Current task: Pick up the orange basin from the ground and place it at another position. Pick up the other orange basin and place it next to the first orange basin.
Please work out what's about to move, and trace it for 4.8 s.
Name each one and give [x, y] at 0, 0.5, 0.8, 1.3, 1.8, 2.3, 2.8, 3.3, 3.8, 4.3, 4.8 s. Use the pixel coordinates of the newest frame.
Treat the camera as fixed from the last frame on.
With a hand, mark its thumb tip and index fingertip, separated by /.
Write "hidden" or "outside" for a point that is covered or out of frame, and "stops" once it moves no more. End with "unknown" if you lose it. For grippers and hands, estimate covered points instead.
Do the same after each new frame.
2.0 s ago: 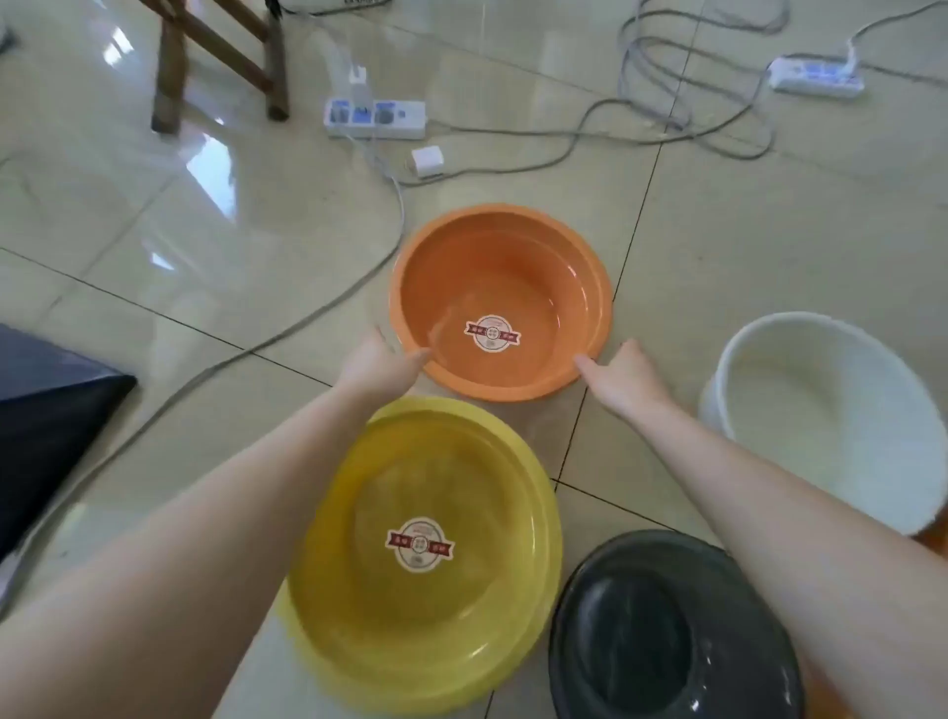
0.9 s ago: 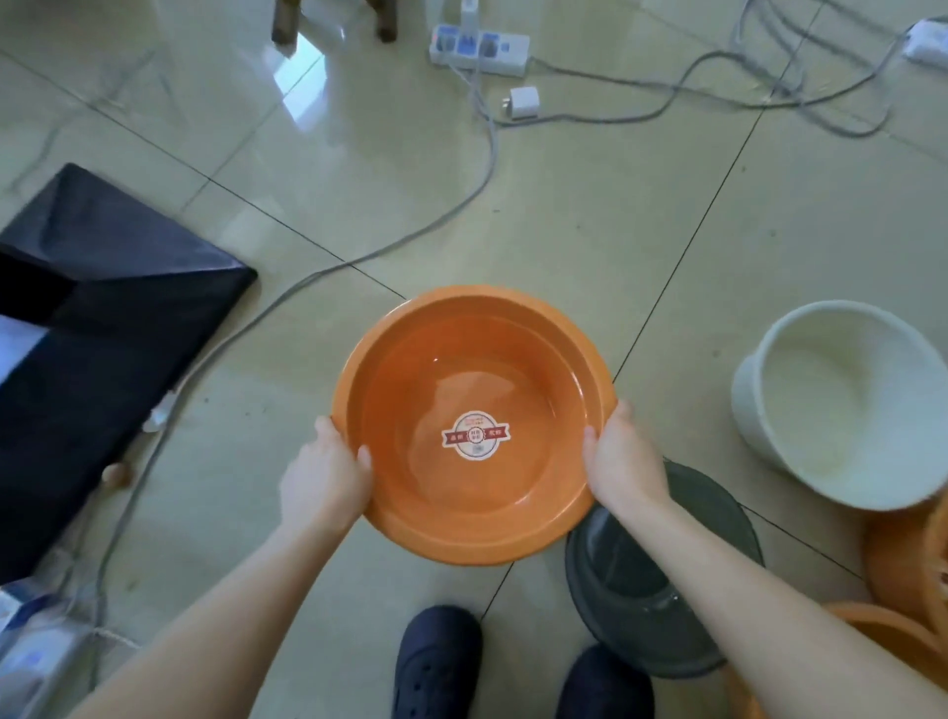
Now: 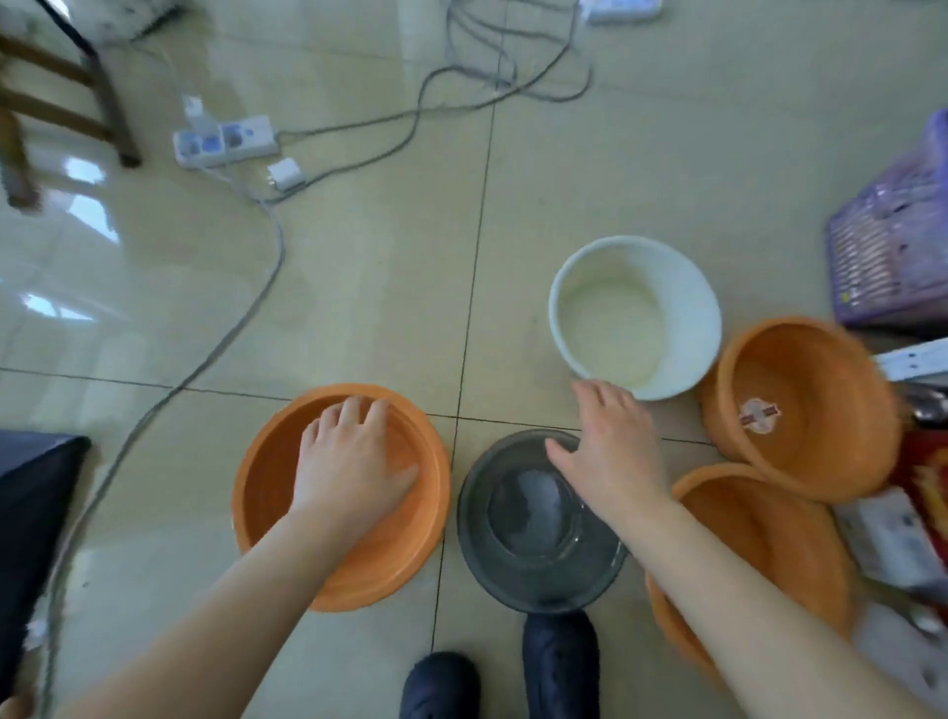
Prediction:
orange plastic basin: [758, 566] [758, 566] [747, 578] [826, 633] [366, 528] [348, 501] [352, 499] [305, 488] [648, 303] [691, 301] [631, 331]
left hand: [424, 456]/[387, 391] [743, 528]/[703, 440] [703, 522]/[688, 466] [681, 503]/[685, 502] [212, 527]/[202, 531] [240, 526]/[224, 517] [285, 534]/[206, 517] [203, 525]/[186, 523] [494, 289]/[490, 287] [582, 285]/[566, 280] [549, 314]/[534, 312]
right hand: [543, 433]/[571, 378] [853, 603]/[928, 574] [813, 618]/[862, 616] outside [465, 428]/[481, 416] [426, 427]/[426, 411] [412, 461]/[422, 388] [408, 421]/[416, 405] [775, 277]/[831, 256] [790, 276]/[810, 269] [717, 316]/[727, 310]

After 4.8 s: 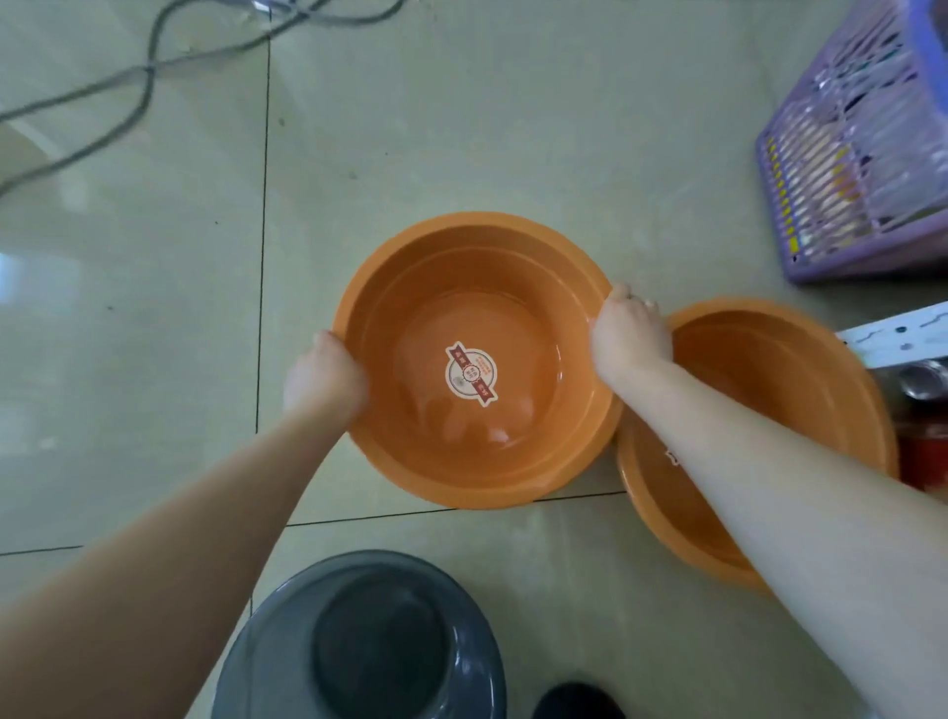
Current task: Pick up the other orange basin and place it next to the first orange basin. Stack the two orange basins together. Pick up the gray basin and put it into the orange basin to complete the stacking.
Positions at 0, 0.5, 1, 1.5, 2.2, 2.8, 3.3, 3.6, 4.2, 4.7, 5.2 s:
orange plastic basin: [477, 360] [488, 343] [488, 343] [488, 343] hidden hidden hidden hidden hidden hidden hidden
deep orange plastic basin: [758, 422] [758, 422] [736, 440] [904, 455] [478, 316] [469, 369] stops
gray translucent basin: [360, 660] [360, 660] [360, 660] [360, 660] [360, 660] [360, 660] [360, 660] [373, 693] outside [488, 414] [476, 352]
left hand: [342, 357]/[326, 354] [659, 370]/[600, 261] [705, 403]/[665, 303] [726, 326]/[740, 253] [264, 319]/[282, 280] [303, 415]/[255, 369] outside/[142, 673] outside/[200, 706] outside [204, 427]/[192, 423] [338, 355]/[319, 317]
right hand: [607, 312]/[622, 299] [813, 411]/[896, 378] [810, 528]/[893, 522] outside [619, 306]/[675, 266] [546, 374]/[596, 318] outside/[499, 657] [454, 705]/[502, 670] outside [724, 404]/[765, 394] [594, 342]/[619, 325]

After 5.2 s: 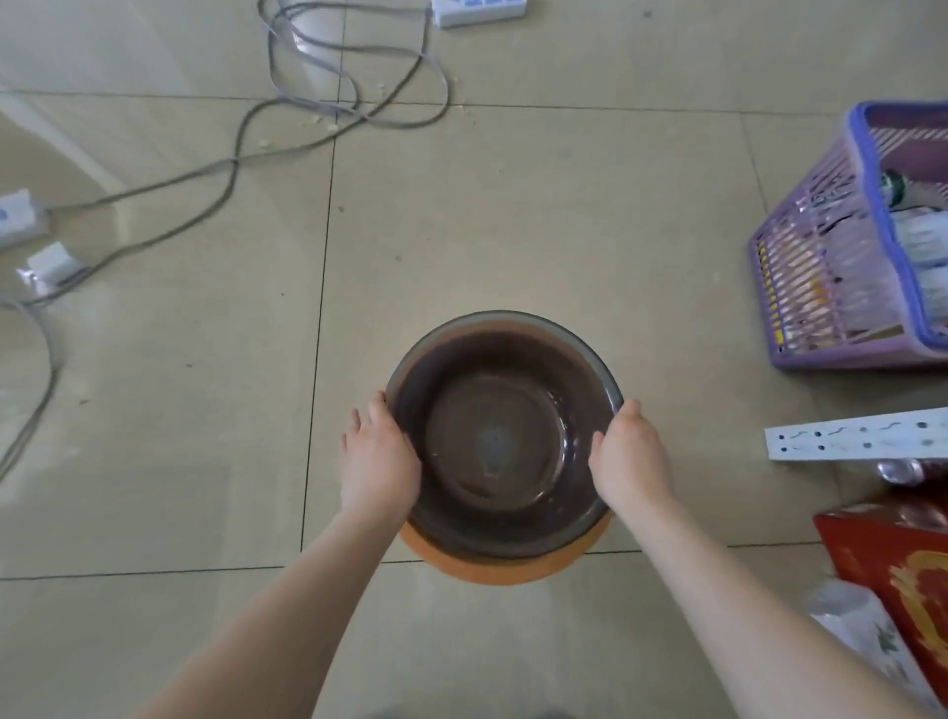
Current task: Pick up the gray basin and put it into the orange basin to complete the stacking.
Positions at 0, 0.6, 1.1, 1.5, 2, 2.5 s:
deep orange plastic basin: [504, 457] [504, 457] [497, 450] [603, 465] [766, 466] [721, 463]
gray translucent basin: [504, 434] [497, 449] [497, 450] [600, 464] [760, 465] [718, 463]
left hand: [394, 434]/[378, 399] [419, 460]/[355, 395] [419, 449]/[386, 432] [503, 441]/[473, 421] [668, 425]/[635, 406] [643, 424]/[619, 409]
right hand: [602, 433]/[623, 419] [571, 458]/[635, 396] [569, 468]/[597, 478] [690, 503]/[710, 521] [849, 522]/[871, 538] [789, 508]/[806, 524]

